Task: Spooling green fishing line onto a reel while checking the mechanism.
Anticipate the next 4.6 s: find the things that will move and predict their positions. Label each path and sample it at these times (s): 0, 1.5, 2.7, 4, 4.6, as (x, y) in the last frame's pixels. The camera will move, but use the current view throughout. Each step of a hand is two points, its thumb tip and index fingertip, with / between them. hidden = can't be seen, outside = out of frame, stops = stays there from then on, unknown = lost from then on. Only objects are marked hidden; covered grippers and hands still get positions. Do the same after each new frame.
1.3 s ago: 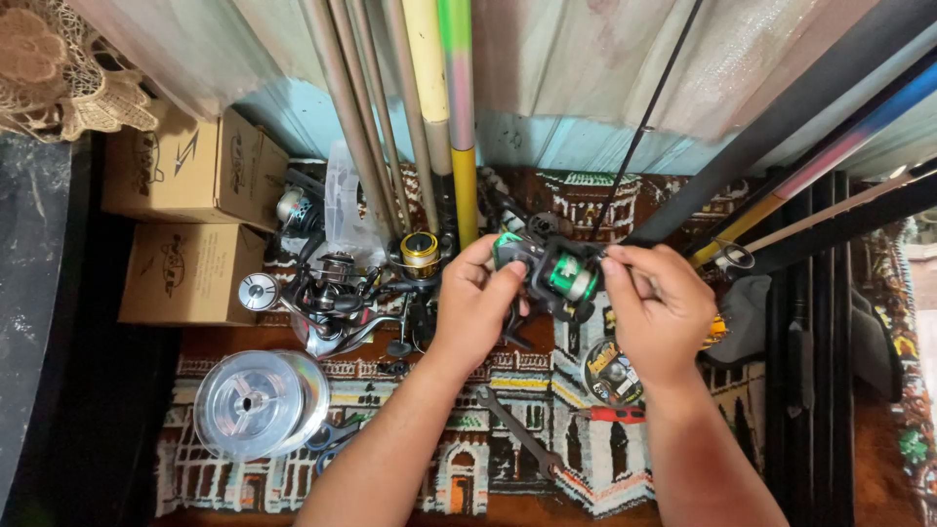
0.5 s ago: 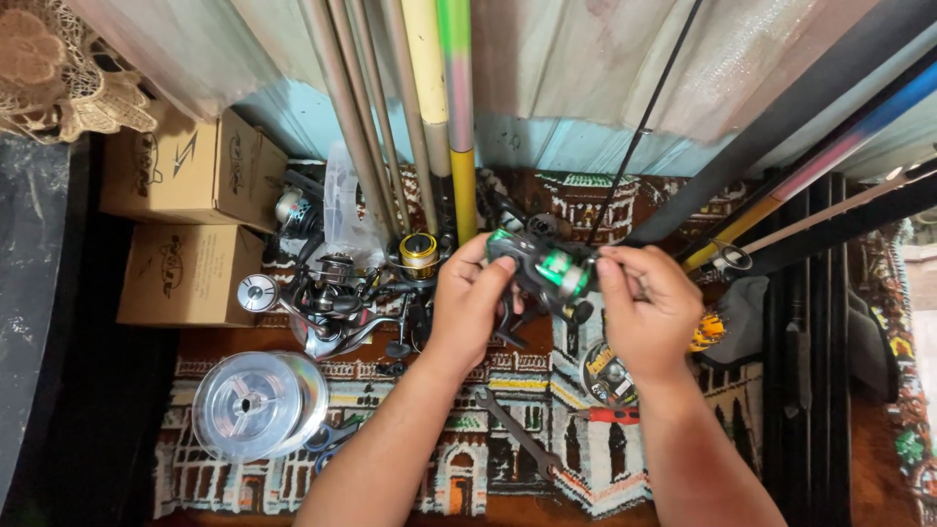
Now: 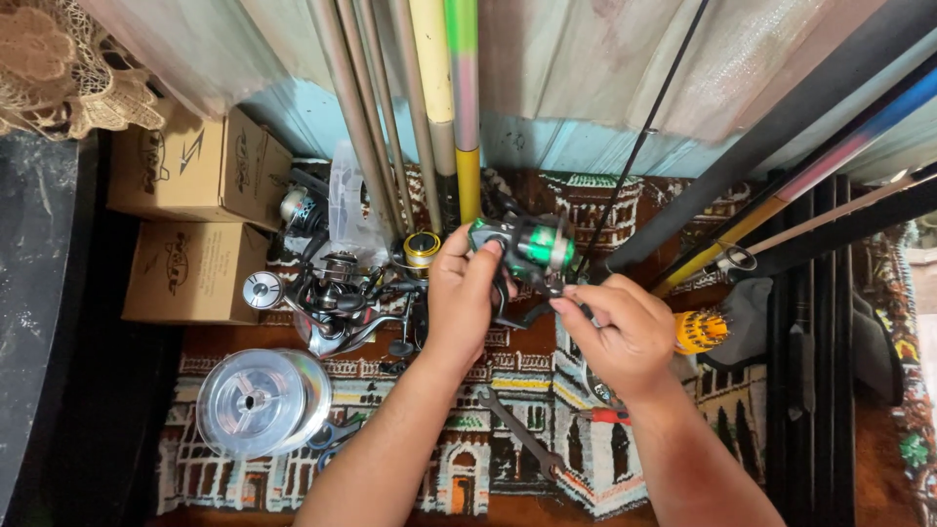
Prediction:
black and green spinning reel: (524, 246) (556, 275) (522, 245) (521, 252) (555, 272)
left hand: (494, 247)/(499, 231) (527, 270)/(531, 247) (493, 246)/(499, 235) (488, 246)/(499, 237) (527, 268)/(533, 250)
right hand: (559, 294)/(566, 287) (620, 252)/(617, 251) (558, 294)/(562, 284) (569, 287)/(572, 271) (621, 257)/(614, 251)

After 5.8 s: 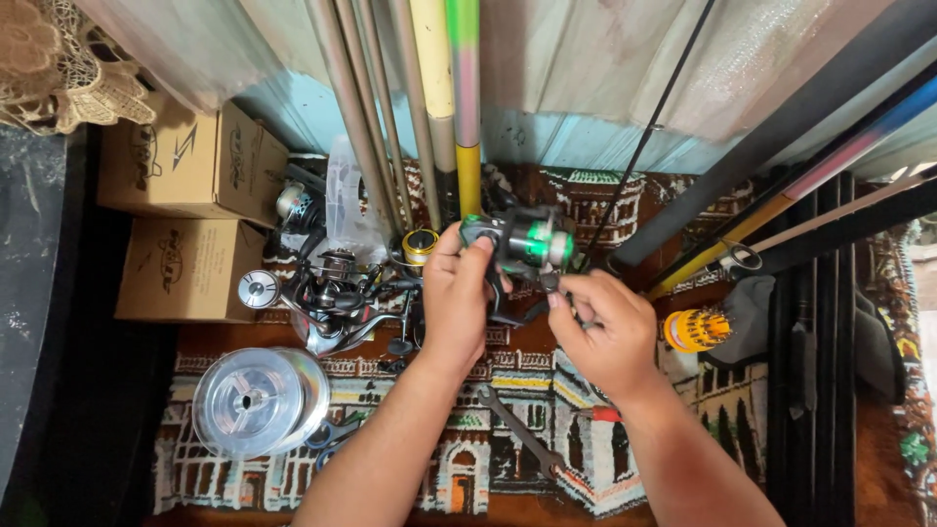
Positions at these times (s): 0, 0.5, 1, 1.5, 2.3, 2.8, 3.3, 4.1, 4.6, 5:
black and green spinning reel: (517, 242) (539, 264) (544, 260) (520, 243) (533, 252) (518, 243) (540, 265) (551, 271) (536, 253) (534, 263)
left hand: (482, 239)/(490, 229) (507, 256)/(517, 243) (521, 262)/(520, 237) (494, 244)/(497, 228) (513, 255)/(513, 233) (487, 241)/(493, 231) (507, 255)/(516, 241) (517, 262)/(526, 245) (515, 256)/(515, 234) (506, 254)/(515, 244)
right hand: (555, 290)/(556, 285) (601, 264)/(590, 253) (612, 267)/(615, 260) (558, 296)/(557, 286) (586, 278)/(589, 278) (556, 292)/(559, 285) (600, 257)/(590, 250) (613, 257)/(609, 244) (577, 286)/(583, 292) (596, 267)/(582, 259)

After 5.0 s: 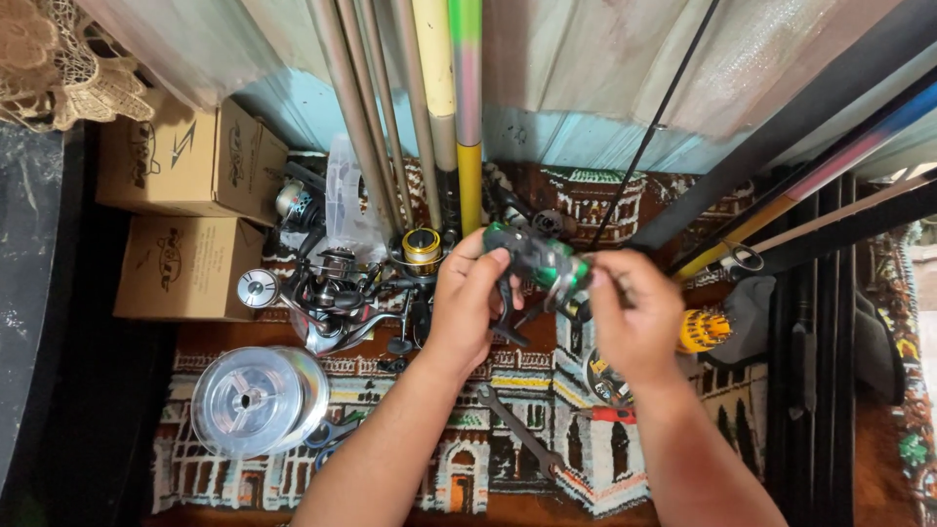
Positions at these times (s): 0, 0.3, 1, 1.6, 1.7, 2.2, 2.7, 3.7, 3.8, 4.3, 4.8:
black and green spinning reel: (533, 261) (518, 244) (514, 244) (546, 267) (533, 258) (536, 253) (535, 257) (518, 246) (525, 245) (533, 260) (534, 252)
left hand: (504, 252)/(513, 242) (490, 240)/(498, 233) (486, 241)/(496, 232) (516, 257)/(525, 241) (503, 251)/(511, 237) (514, 253)/(514, 234) (501, 248)/(511, 236) (486, 241)/(495, 234) (495, 243)/(501, 232) (503, 252)/(514, 239) (514, 255)/(514, 236)
right hand: (594, 265)/(581, 257) (553, 293)/(558, 281) (560, 287)/(560, 278) (613, 256)/(604, 250) (593, 264)/(580, 256) (575, 290)/(580, 291) (596, 271)/(578, 273) (559, 292)/(562, 285) (556, 294)/(559, 287) (591, 269)/(583, 263) (588, 282)/(592, 278)

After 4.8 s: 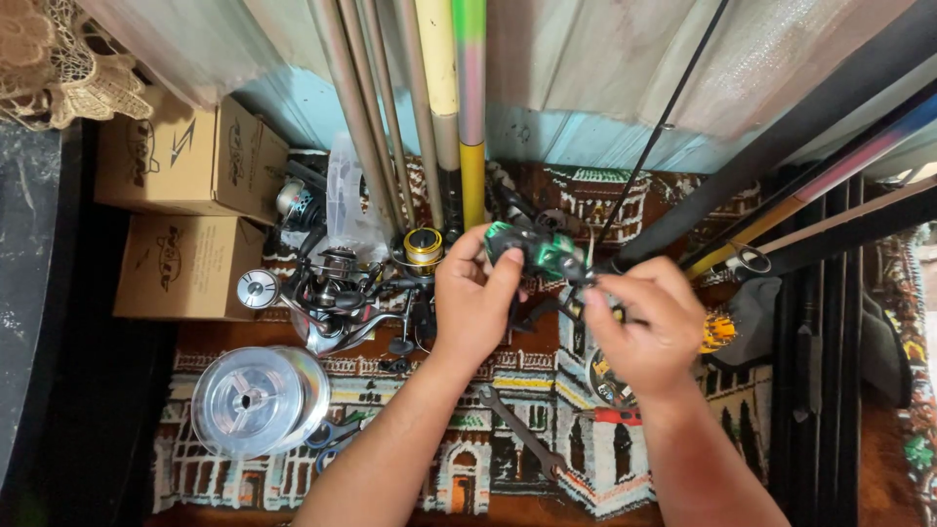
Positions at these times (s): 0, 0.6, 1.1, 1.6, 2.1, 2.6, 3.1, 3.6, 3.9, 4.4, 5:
black and green spinning reel: (536, 252) (514, 239) (552, 270) (525, 243) (554, 269) (525, 241) (552, 266) (522, 245) (515, 240) (533, 254) (509, 235)
left hand: (516, 255)/(516, 235) (484, 236)/(493, 229) (524, 266)/(530, 243) (496, 243)/(501, 231) (528, 264)/(532, 247) (494, 240)/(501, 233) (522, 262)/(530, 242) (488, 240)/(496, 229) (484, 237)/(490, 228) (512, 256)/(508, 231) (482, 237)/(487, 224)
right hand: (591, 283)/(595, 279) (551, 302)/(552, 284) (609, 253)/(609, 247) (559, 295)/(566, 285) (624, 259)/(622, 253) (556, 294)/(566, 284) (611, 253)/(601, 245) (567, 281)/(569, 267) (554, 287)/(559, 281) (590, 268)/(601, 266) (550, 285)/(548, 277)

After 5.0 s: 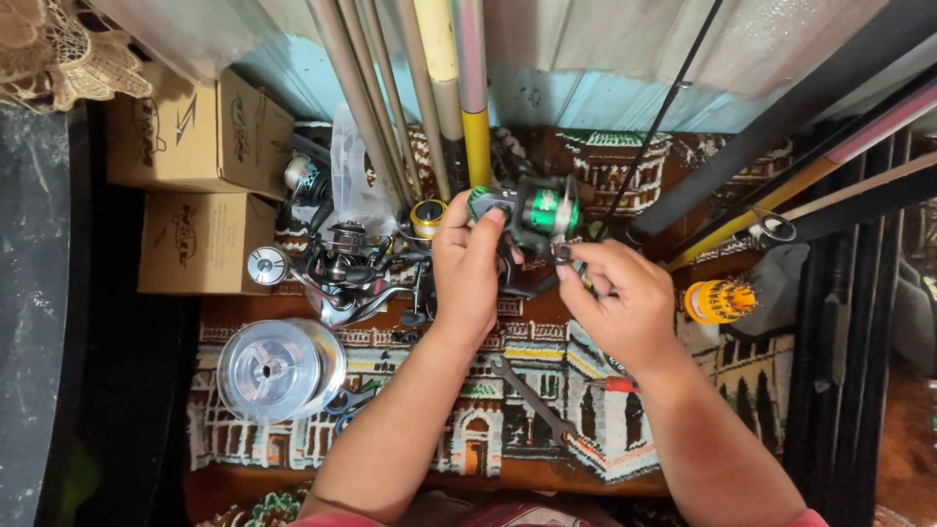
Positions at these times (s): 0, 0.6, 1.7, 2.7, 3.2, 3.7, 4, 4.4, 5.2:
black and green spinning reel: (524, 209) (540, 227) (529, 211) (551, 223) (544, 227) (565, 235) (527, 210) (559, 233) (559, 235)
left hand: (496, 211)/(501, 198) (513, 223)/(517, 202) (499, 212)/(504, 199) (526, 226)/(525, 201) (508, 220)/(516, 203) (538, 236)/(540, 211) (497, 211)/(504, 196) (534, 234)/(535, 211) (531, 234)/(534, 211)
right hand: (566, 261)/(565, 253) (603, 240)/(588, 230) (571, 263)/(566, 251) (602, 244)/(607, 247) (600, 230)/(590, 224) (633, 220)/(634, 209) (573, 259)/(571, 249) (629, 223)/(632, 212) (626, 220)/(625, 209)

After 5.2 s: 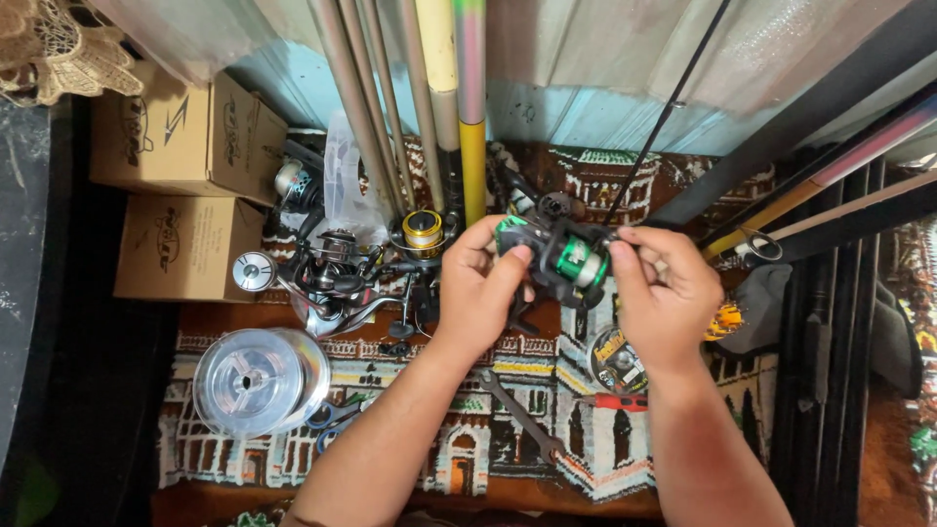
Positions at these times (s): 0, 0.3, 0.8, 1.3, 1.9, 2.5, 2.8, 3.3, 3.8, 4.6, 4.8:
black and green spinning reel: (553, 253) (522, 230) (556, 254) (522, 228) (536, 243) (561, 261) (529, 238) (558, 256) (527, 232) (525, 236) (537, 242)
left hand: (525, 252)/(529, 229) (491, 231)/(498, 214) (527, 253)/(529, 233) (493, 230)/(494, 214) (499, 237)/(507, 220) (534, 259)/(535, 234) (497, 233)/(503, 216) (532, 257)/(533, 231) (505, 235)/(505, 215) (499, 237)/(503, 219) (517, 247)/(516, 223)
right hand: (618, 241)/(617, 230) (560, 273)/(565, 269) (626, 235)/(619, 229) (561, 280)/(565, 275) (597, 256)/(584, 248) (635, 241)/(630, 237) (578, 270)/(576, 266) (619, 242)/(626, 235) (565, 285)/(570, 280) (563, 286)/(568, 283) (594, 273)/(594, 268)

